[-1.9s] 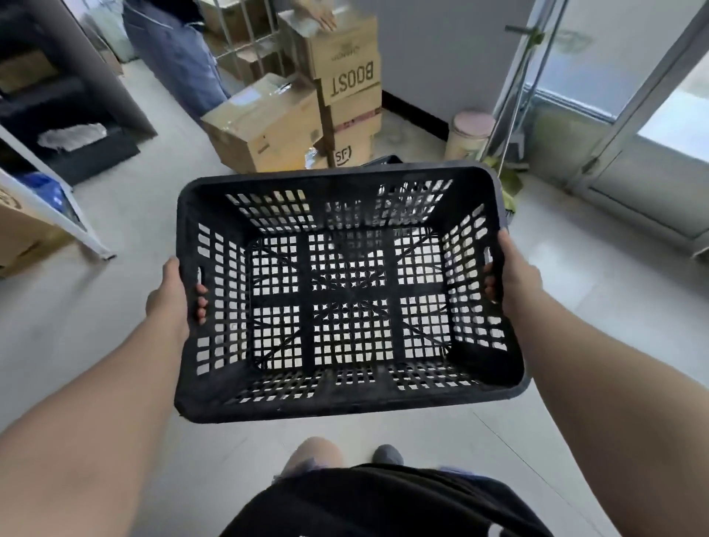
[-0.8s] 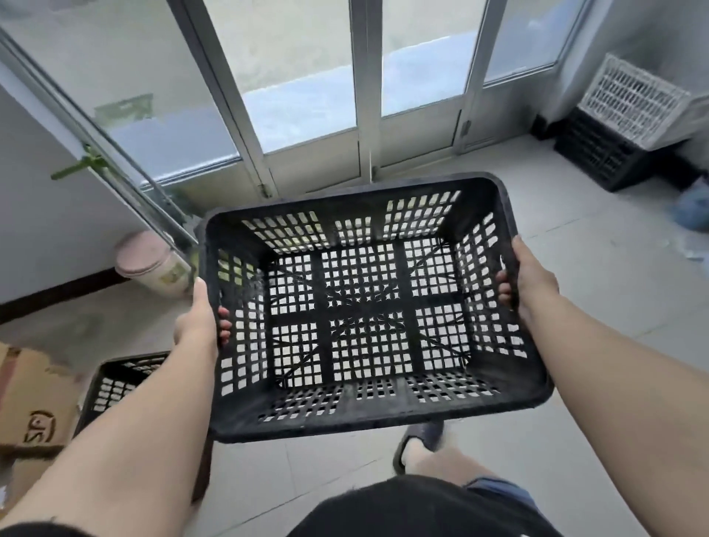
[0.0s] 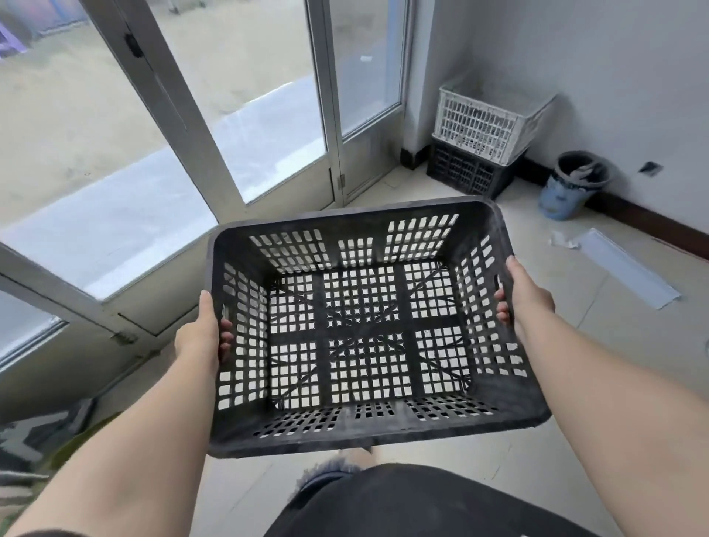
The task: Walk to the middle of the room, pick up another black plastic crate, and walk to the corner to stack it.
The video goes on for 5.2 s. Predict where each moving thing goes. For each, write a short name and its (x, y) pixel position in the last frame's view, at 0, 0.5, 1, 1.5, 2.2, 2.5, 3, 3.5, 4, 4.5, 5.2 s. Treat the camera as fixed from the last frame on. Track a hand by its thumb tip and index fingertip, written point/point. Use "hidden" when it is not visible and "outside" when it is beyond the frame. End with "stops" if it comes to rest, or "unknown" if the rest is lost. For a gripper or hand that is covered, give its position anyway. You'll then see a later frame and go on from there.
black plastic crate with square holes: (364, 330) (385, 206) (421, 142) (438, 92) (468, 42) (481, 29) (499, 17) (511, 28) (509, 47) stops
left hand: (204, 289)/(227, 323) (279, 141)/(287, 173) (335, 91)/(340, 115) (374, 48)/(373, 68) (416, 5)/(414, 23) outside/(430, 11) outside/(455, 2) outside/(469, 8) (473, 17)/(471, 25) stops
right hand: (507, 256)/(496, 291) (511, 168)/(495, 198) (530, 105)/(514, 131) (534, 71)/(518, 93) (553, 26)/(539, 44) (564, 13)/(548, 31) (576, 6)/(560, 22) (582, 14)/(570, 27) (578, 32)/(566, 40) stops

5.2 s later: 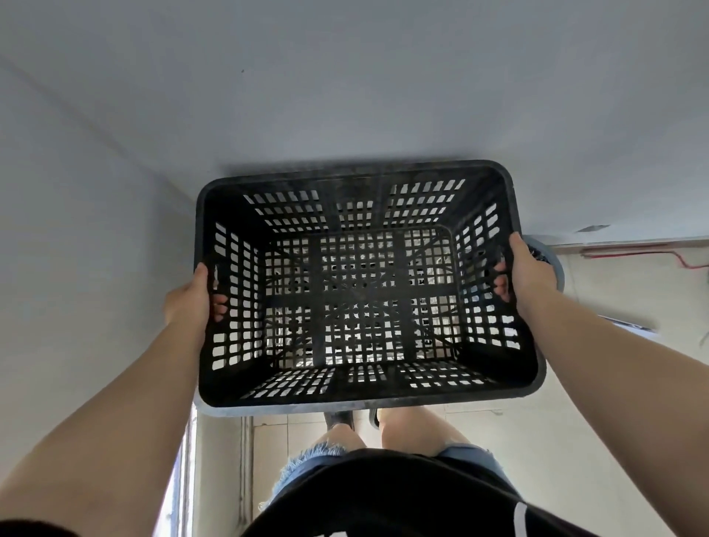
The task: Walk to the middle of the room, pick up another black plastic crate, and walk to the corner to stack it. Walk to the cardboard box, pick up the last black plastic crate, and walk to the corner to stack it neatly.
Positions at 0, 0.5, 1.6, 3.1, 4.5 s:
black plastic crate with square holes: (361, 291) (361, 296) (352, 298) (575, 531) hidden
left hand: (203, 263)/(221, 284) (196, 282)/(214, 300) (193, 341)/(184, 320) outside unknown
right hand: (511, 234)/(498, 267) (512, 246)/(495, 270) (520, 321)/(527, 304) unknown

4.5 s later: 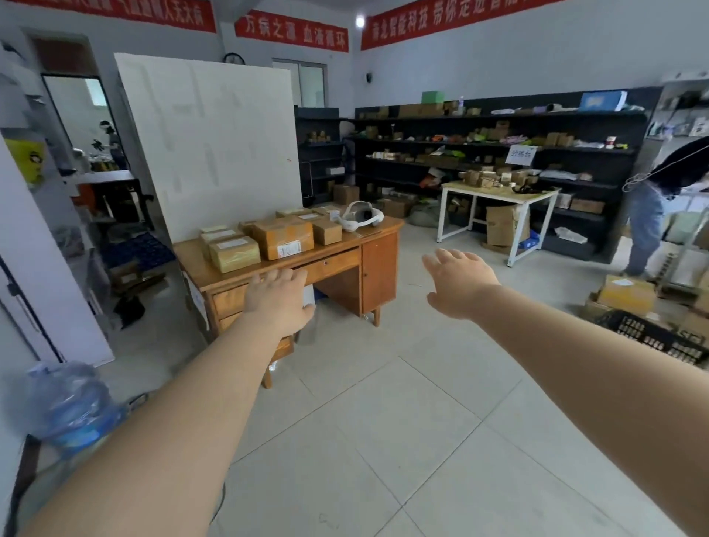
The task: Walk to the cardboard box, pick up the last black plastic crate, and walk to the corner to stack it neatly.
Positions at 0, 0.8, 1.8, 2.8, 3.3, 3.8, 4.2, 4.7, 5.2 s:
left hand: (317, 299)/(304, 262) (483, 231)/(482, 212) (585, 231)/(588, 218) (649, 222)/(646, 217) (657, 240)/(650, 237) (638, 279)/(630, 280) (614, 312)/(604, 315) (606, 316)/(601, 327) (612, 307)/(611, 317)
right hand: (431, 286)/(424, 254) (550, 242)/(556, 221) (651, 246)/(660, 232) outside outside outside (697, 353)/(708, 364) outside/(693, 371) outside/(705, 358)

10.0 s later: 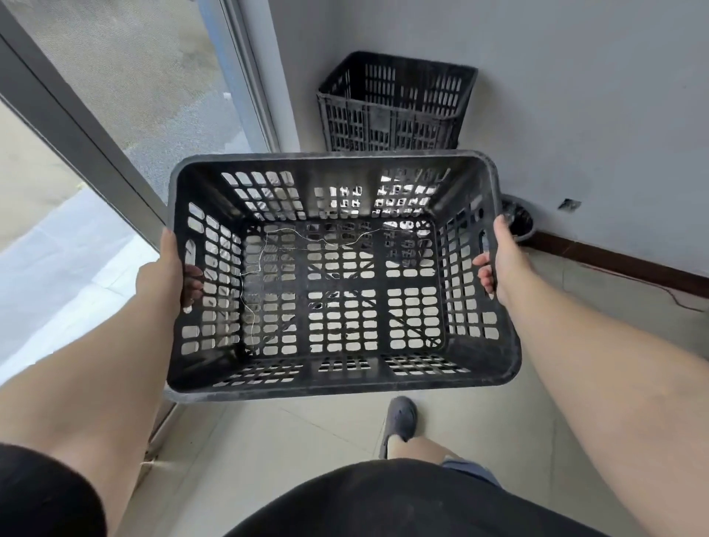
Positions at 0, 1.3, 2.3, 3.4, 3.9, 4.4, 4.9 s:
black plastic crate with rounded slots: (342, 281) (357, 17) (398, 1) (396, 14) (399, 15) (403, 17) (402, 21)
left hand: (166, 226)/(198, 274) outside outside outside outside outside outside
right hand: (496, 211)/(475, 262) outside/(459, 15) outside outside outside outside outside

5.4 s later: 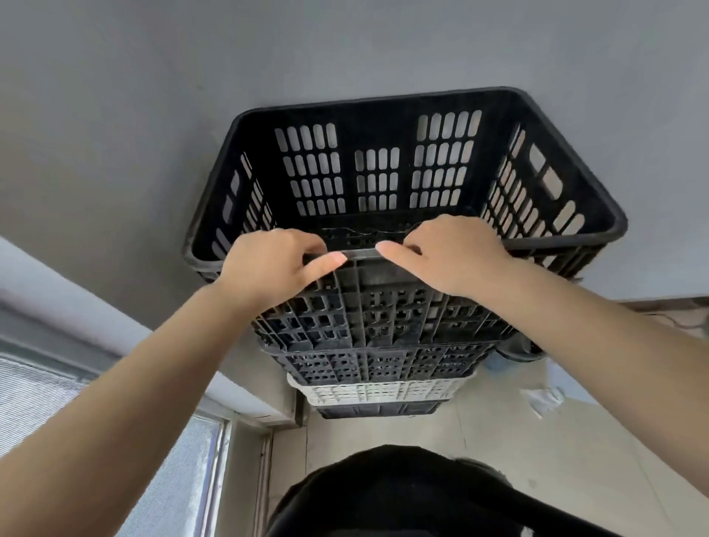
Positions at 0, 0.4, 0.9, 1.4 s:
black plastic crate with rounded slots: (388, 227) (380, 235) (387, 249) (394, 245)
left hand: (347, 253)/(325, 250) (341, 250)/(308, 254) (328, 251)/(280, 275) (346, 250)/(323, 252)
right hand: (375, 242)/(430, 267) (368, 246)/(426, 262) (368, 265)/(424, 270) (449, 243)/(472, 255)

